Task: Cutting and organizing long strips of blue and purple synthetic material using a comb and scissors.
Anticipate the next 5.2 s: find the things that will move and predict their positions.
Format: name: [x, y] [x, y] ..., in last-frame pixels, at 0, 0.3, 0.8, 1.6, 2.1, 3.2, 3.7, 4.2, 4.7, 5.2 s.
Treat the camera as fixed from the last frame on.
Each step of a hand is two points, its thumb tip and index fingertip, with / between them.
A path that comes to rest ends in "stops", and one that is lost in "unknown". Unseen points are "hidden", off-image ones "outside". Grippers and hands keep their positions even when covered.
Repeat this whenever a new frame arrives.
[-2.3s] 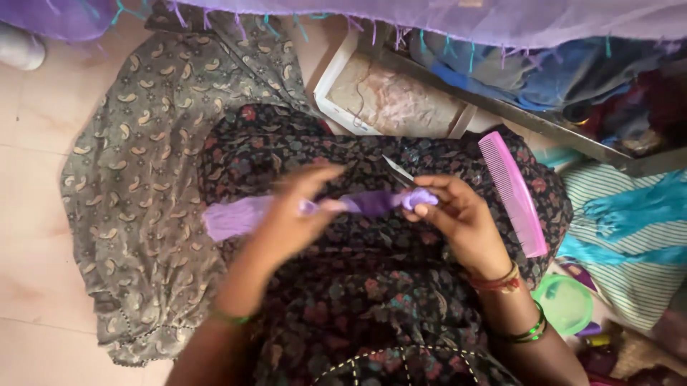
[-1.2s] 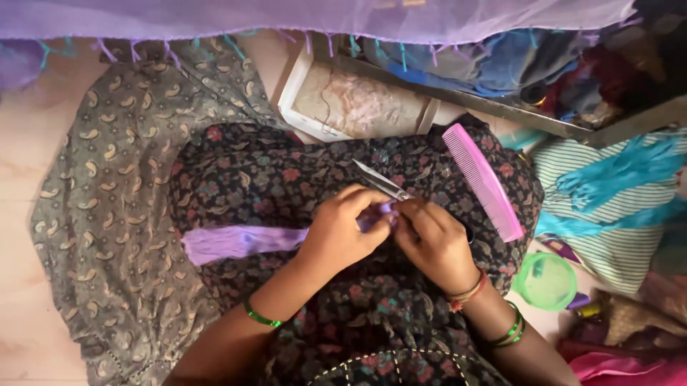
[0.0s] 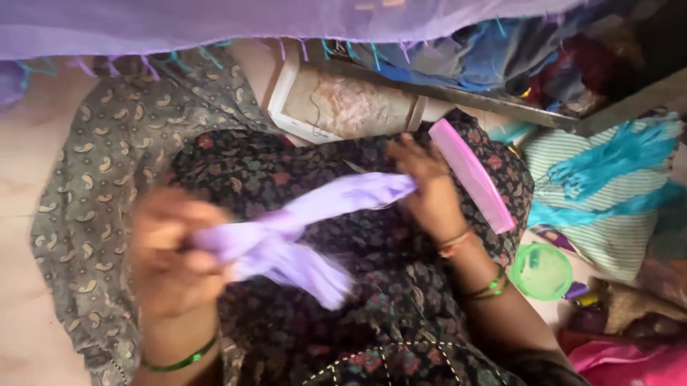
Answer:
thick purple fiber bundle: [274, 231] [258, 214] [329, 216] [356, 215] [356, 209] [362, 208] [386, 203] [369, 203] [353, 202] [298, 194]
left hand: [200, 258]/[198, 218] [233, 231]/[235, 210] [308, 195]/[320, 188] [359, 219]/[349, 203] [355, 214]/[349, 194] [350, 203]/[341, 198] [352, 198]/[346, 194] [370, 210]/[361, 202] [293, 176]/[307, 175] [334, 213]/[335, 194]
right hand: [399, 177]/[391, 149] [432, 168]/[427, 152] [361, 233]/[351, 211] [375, 218]/[369, 202] [374, 218]/[374, 209] [381, 209]/[378, 192] [412, 211]/[413, 198] [394, 211]/[388, 198] [432, 231]/[420, 193] [343, 232]/[339, 178]

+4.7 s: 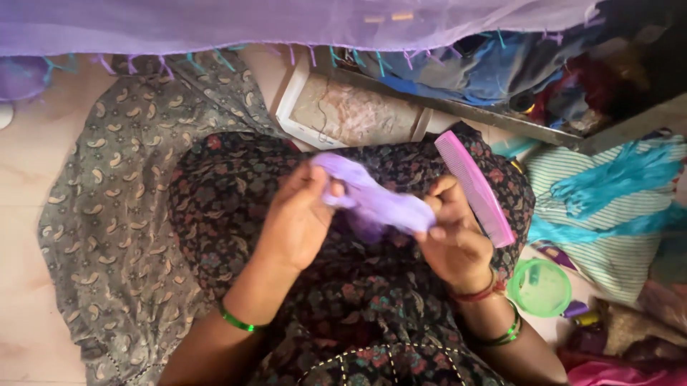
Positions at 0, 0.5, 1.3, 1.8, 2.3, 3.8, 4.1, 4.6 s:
thick purple fiber bundle: [370, 198] [318, 186] [316, 219] [371, 218] [338, 167] [421, 213] [405, 209] [418, 207]
pink comb: [476, 189] [476, 189] [476, 189] [476, 189] [483, 161] [603, 194] [539, 192] [565, 183]
left hand: [313, 169]/[327, 169] [352, 207]/[354, 189] [235, 242]/[225, 183] [331, 230]/[326, 231] [342, 138]/[345, 196] [387, 219]/[383, 221] [375, 213]/[369, 215] [384, 215]/[378, 214]
right hand: [447, 232]/[438, 194] [358, 227]/[359, 174] [411, 203]/[406, 219] [524, 200]/[520, 218] [470, 209]/[494, 179] [572, 227]/[581, 224] [541, 233]/[548, 230] [554, 232]/[565, 225]

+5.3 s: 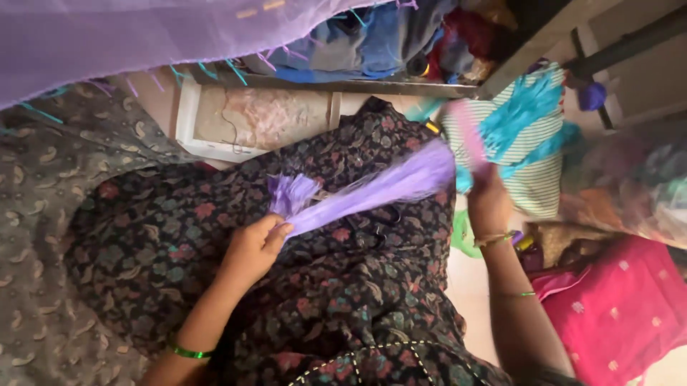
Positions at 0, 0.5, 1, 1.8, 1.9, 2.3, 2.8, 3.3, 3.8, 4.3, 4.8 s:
thick purple fiber bundle: [333, 210] [339, 216] [324, 214] [333, 213] [342, 219] [324, 206] [328, 211] [242, 218] [130, 207] [190, 168] [217, 156]
pink comb: [469, 139] [458, 136] [428, 156] [438, 147] [451, 147] [407, 159] [444, 143] [466, 142] [306, 251] stops
left hand: [289, 227]/[284, 227] [312, 234]/[307, 234] [294, 231]/[289, 231] [297, 236]/[292, 236] [307, 239]/[301, 241] [283, 234]/[279, 233] [281, 231]/[275, 229] [194, 226]/[188, 225] [136, 157]/[89, 155] [152, 149]/[145, 128] [167, 143]/[169, 123]
right hand: [473, 177]/[482, 178] [463, 166]/[471, 163] [449, 190]/[453, 181] [465, 182]/[468, 179] [464, 182]/[469, 178] [456, 194]/[456, 186] [457, 189]/[461, 187] [473, 190]/[467, 185] [176, 196]/[157, 164] [292, 129]/[289, 118] [390, 126]/[391, 124]

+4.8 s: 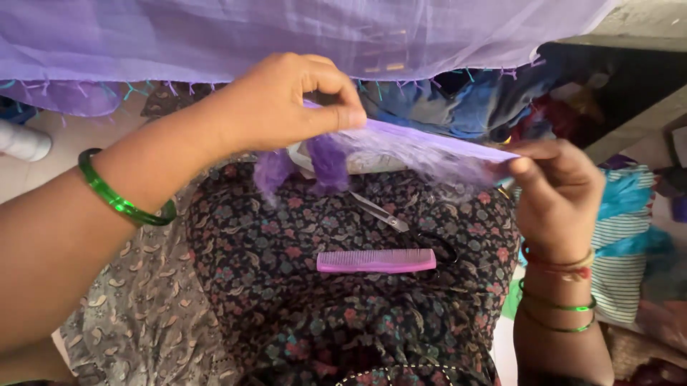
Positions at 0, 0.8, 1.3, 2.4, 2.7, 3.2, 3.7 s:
thick purple fiber bundle: [370, 145] [374, 165] [363, 178] [300, 235] [277, 246] [245, 266] [199, 284]
thin purple fiber strand: hidden hidden hidden hidden [272, 203] [223, 218] [168, 243]
left hand: [355, 123]/[356, 111] [382, 138]/[391, 123] [337, 148]/[335, 151] [248, 258]/[258, 265] [197, 259]/[208, 262] [160, 259]/[174, 262] [79, 306]/[87, 306]
right hand: [507, 166]/[508, 165] [429, 164]/[429, 159] [507, 227]/[497, 227] [373, 198]/[371, 199] [336, 153]/[340, 150] [233, 281]/[229, 270] [301, 250]/[301, 245]

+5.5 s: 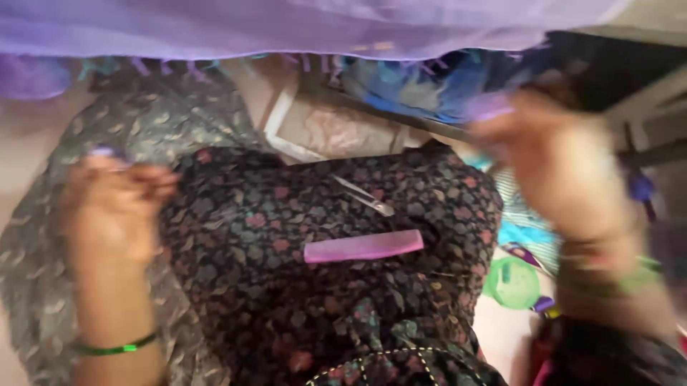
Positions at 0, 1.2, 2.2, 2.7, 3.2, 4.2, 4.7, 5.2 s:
thick purple fiber bundle: [488, 108] [409, 246] stops
thin purple fiber strand: [105, 157] hidden [404, 191] [426, 211] [386, 182] [517, 202] [524, 230] [536, 231]
left hand: [100, 171]/[118, 169] [150, 204]/[157, 192] [355, 176]/[351, 170] [402, 229]/[400, 223] [300, 150]/[301, 148] [287, 128]/[284, 105] [427, 187]/[451, 180] [293, 105]/[292, 109]
right hand: [503, 168]/[471, 150] [309, 195]/[307, 187] outside [573, 240]/[569, 192] [478, 220]/[466, 223] outside [679, 300]/[647, 295] outside

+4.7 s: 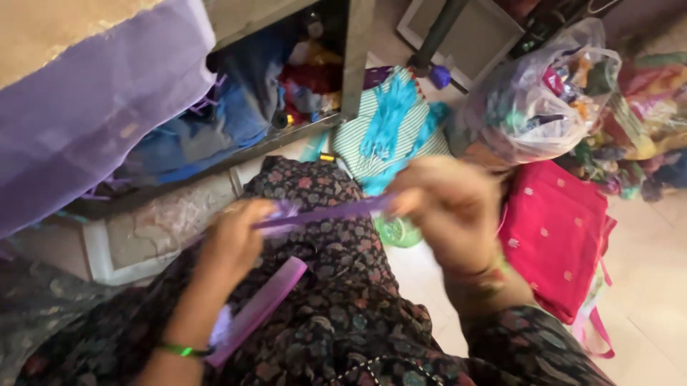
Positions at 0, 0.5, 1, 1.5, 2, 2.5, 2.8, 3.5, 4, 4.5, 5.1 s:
thin purple fiber strand: [322, 213] [359, 189] [370, 193] [355, 195] [338, 172] [331, 204] [312, 240] [260, 237] [268, 231] [271, 232] [285, 217]
left hand: [255, 227]/[267, 206] [97, 248]/[104, 249] [58, 252]/[76, 248] [38, 283]/[36, 290] [63, 277]/[57, 267] [292, 267]/[290, 226] [286, 268]/[291, 260] [64, 302]/[85, 294] [187, 287]/[201, 279] [196, 287]/[210, 278] [208, 275]/[221, 267]
right hand: [398, 206]/[394, 211] [571, 147]/[554, 166] [567, 150]/[553, 165] [532, 137]/[528, 149] [493, 115]/[487, 138] [288, 261]/[293, 253] [309, 239]/[317, 227] [387, 185]/[382, 186] [292, 290]/[270, 286] [319, 262]/[313, 253] [302, 285]/[290, 280]

